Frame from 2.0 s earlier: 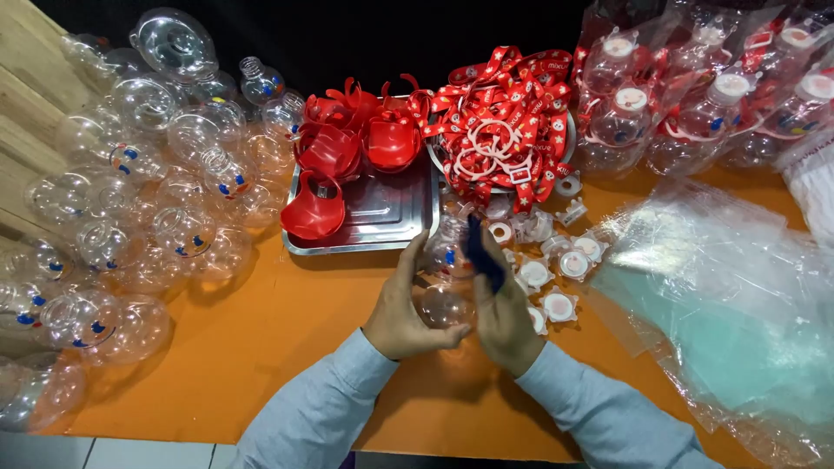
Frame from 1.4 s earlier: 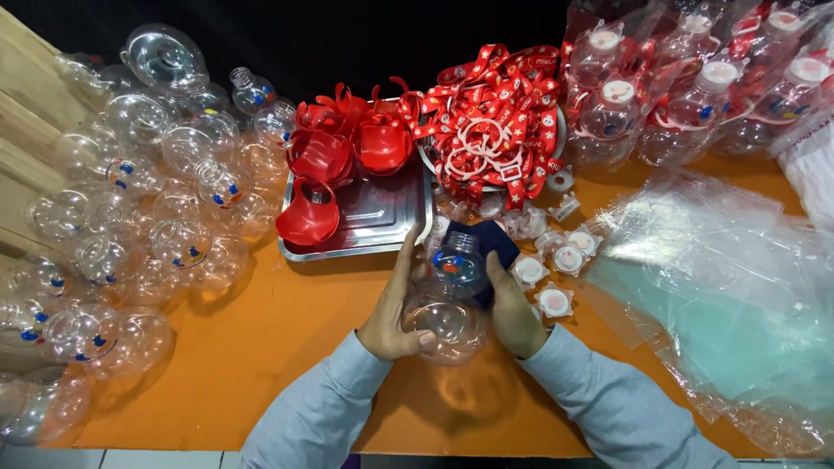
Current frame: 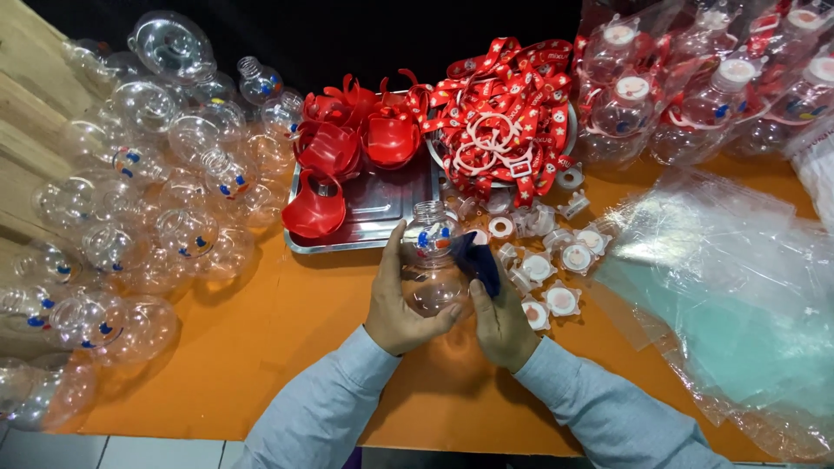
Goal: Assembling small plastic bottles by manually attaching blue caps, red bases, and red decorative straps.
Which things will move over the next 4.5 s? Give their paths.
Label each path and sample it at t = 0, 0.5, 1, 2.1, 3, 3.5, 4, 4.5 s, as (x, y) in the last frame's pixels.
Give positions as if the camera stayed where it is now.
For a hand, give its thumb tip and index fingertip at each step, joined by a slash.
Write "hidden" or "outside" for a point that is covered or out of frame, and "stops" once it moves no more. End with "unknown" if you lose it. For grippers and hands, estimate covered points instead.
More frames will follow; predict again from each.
clear snowman-shaped plastic bottle: (433, 263) (429, 264) (433, 270) (429, 267) (430, 270) (427, 264) (423, 266) (400, 252)
dark blue cloth: (477, 262) (471, 262) (478, 272) (458, 275) (475, 274) (452, 284) (460, 280) (420, 281)
left hand: (459, 309)/(400, 222) (452, 307)/(403, 220) (421, 305)/(413, 219) (429, 266)/(421, 227) (420, 262)/(427, 251) (414, 257)/(432, 241) (410, 265)/(428, 249) (375, 260)/(389, 246)
right hand: (480, 280)/(466, 244) (485, 276)/(455, 261) (485, 277)/(462, 262) (462, 289)/(444, 272) (477, 278)/(457, 262) (447, 312)/(443, 270) (451, 300)/(446, 257) (415, 328)/(402, 280)

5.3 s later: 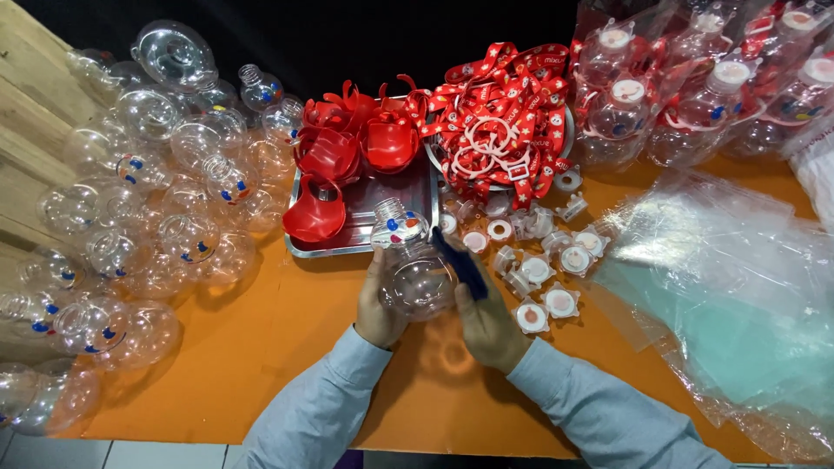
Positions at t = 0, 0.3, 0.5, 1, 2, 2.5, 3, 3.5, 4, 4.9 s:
clear snowman-shaped plastic bottle: (410, 263) (409, 248) (408, 263) (397, 245) (403, 251) (411, 258) (417, 260) (440, 257) (425, 277) (430, 268)
dark blue cloth: (460, 264) (416, 290) (449, 273) (407, 296) (441, 296) (439, 269) (448, 268) (470, 263) (469, 267) (472, 269)
left hand: (376, 248)/(417, 236) (386, 261)/(409, 254) (375, 249)/(415, 237) (368, 244)/(415, 229) (406, 262)/(367, 219) (406, 261)/(411, 239) (398, 250)/(414, 237) (409, 251)/(415, 230) (414, 277)/(425, 254) (430, 283)/(407, 227)
right hand: (460, 285)/(446, 244) (413, 319)/(393, 277) (453, 297)/(430, 253) (406, 331)/(376, 298) (460, 274)/(422, 265) (428, 301)/(429, 254) (436, 307)/(438, 255) (430, 310)/(469, 245) (434, 305)/(430, 258) (472, 245)/(442, 247)

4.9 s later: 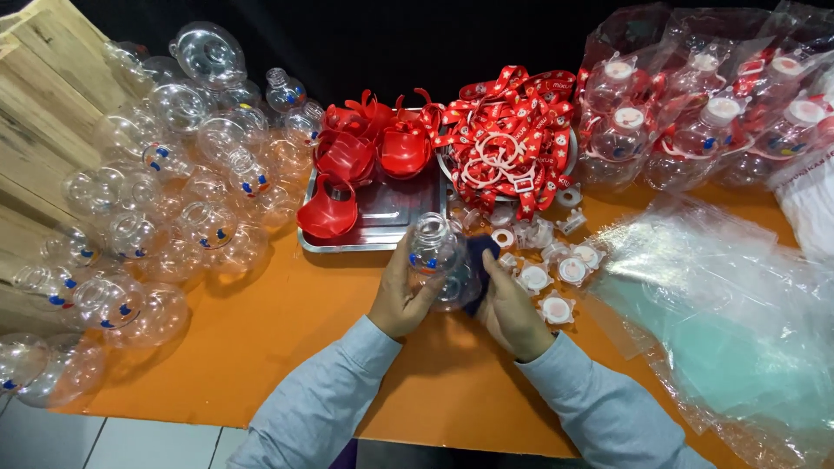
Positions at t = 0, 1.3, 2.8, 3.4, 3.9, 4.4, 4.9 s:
clear snowman-shaped plastic bottle: (440, 263) (423, 283) (388, 291) (390, 284) stops
dark blue cloth: (480, 267) (414, 261) (443, 297) (450, 296) (453, 294) (470, 260) (487, 237)
red plastic cape-shaped base: (327, 211) (327, 211) (327, 211) (339, 200) (323, 180) (435, 211) (446, 236)
left hand: (440, 277)/(421, 224) (459, 318)/(398, 218) (393, 304)/(364, 242) (363, 197)/(341, 210) (325, 169)/(318, 190) (448, 210)/(474, 194) (440, 238)/(460, 233)
right hand: (481, 244)/(452, 245) (409, 274)/(415, 258) (444, 300)/(428, 278) (452, 299)/(438, 282) (457, 297)/(444, 286) (465, 269)/(463, 225) (468, 249)/(458, 209)

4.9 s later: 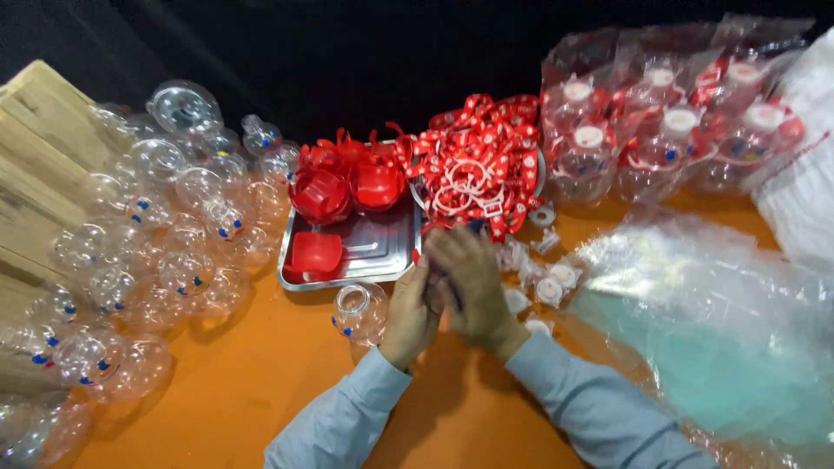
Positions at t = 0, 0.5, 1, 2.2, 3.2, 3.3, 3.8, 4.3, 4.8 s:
dark blue cloth: (456, 267) (486, 254) (484, 268) (474, 266) (463, 281) (476, 269) (483, 265) (458, 296) (502, 269)
red plastic cape-shaped base: (427, 264) (457, 273) (455, 276) (451, 284) (443, 276) (451, 278) (459, 295) (453, 308) (471, 305)
left hand: (420, 268)/(440, 261) (428, 266)/(457, 261) (471, 299)/(476, 281) (440, 276)/(463, 267) (432, 272)/(445, 269) (432, 269)/(447, 259) (433, 289)/(449, 290) (445, 304)/(457, 314) (494, 331)/(465, 274)
right hand: (438, 281)/(425, 242) (487, 259)/(469, 227) (480, 278)/(473, 232) (474, 275)/(457, 235) (455, 291)/(445, 246) (474, 277)/(461, 236) (479, 268)/(452, 248) (448, 297)/(433, 263) (486, 248)/(481, 291)

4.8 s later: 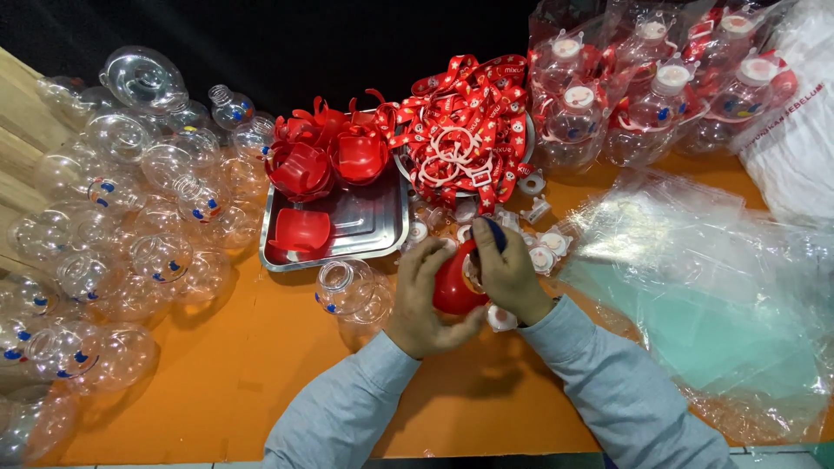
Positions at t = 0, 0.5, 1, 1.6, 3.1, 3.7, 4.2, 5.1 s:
dark blue cloth: (490, 241) (513, 236) (471, 248) (448, 271) (447, 286) (443, 289) (454, 257) (458, 234)
red plastic cape-shaped base: (459, 280) (442, 271) (445, 279) (443, 283) (439, 275) (440, 272) (448, 286) (449, 281)
left hand: (484, 305)/(451, 248) (415, 264)/(430, 230) (423, 252)/(449, 236) (414, 254)/(450, 242) (417, 244)/(452, 243) (417, 245)/(447, 242) (424, 258)/(453, 249) (416, 257)/(448, 241)
right hand: (472, 220)/(469, 264) (511, 210)/(490, 235) (467, 242)/(480, 234) (437, 265)/(436, 251) (455, 295)/(441, 299) (438, 300)/(424, 290) (450, 253)/(469, 280) (461, 241)/(477, 249)

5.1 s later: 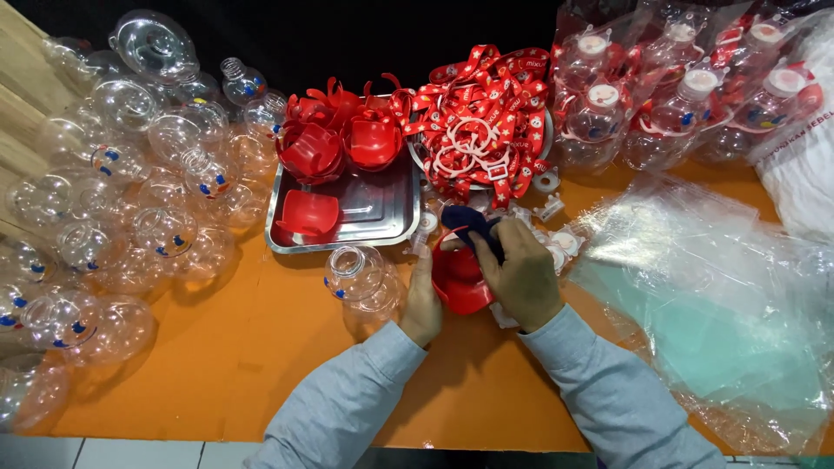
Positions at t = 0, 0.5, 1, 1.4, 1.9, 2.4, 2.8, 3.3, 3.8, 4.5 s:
dark blue cloth: (472, 228) (461, 256) (441, 292) (443, 287) (442, 276) (462, 251) (446, 265) (475, 241) (458, 268) (468, 248)
red plastic cape-shaped base: (460, 275) (455, 271) (448, 267) (448, 262) (448, 263) (455, 279) stops
left hand: (428, 249)/(461, 235) (425, 247)/(457, 230) (426, 229)/(466, 241) (427, 234)/(462, 236) (425, 237)/(449, 238) (431, 252)/(453, 244) (418, 247)/(446, 241) (420, 240)/(451, 229) (426, 254)/(457, 249) (424, 246)/(457, 240)
right hand: (475, 235)/(490, 244) (462, 269)/(468, 261) (456, 303)/(426, 296) (459, 302)/(426, 285) (450, 301)/(430, 279) (459, 251)/(467, 250) (452, 284)/(442, 266) (482, 252)/(473, 239) (441, 271)/(443, 264) (470, 265)/(466, 253)

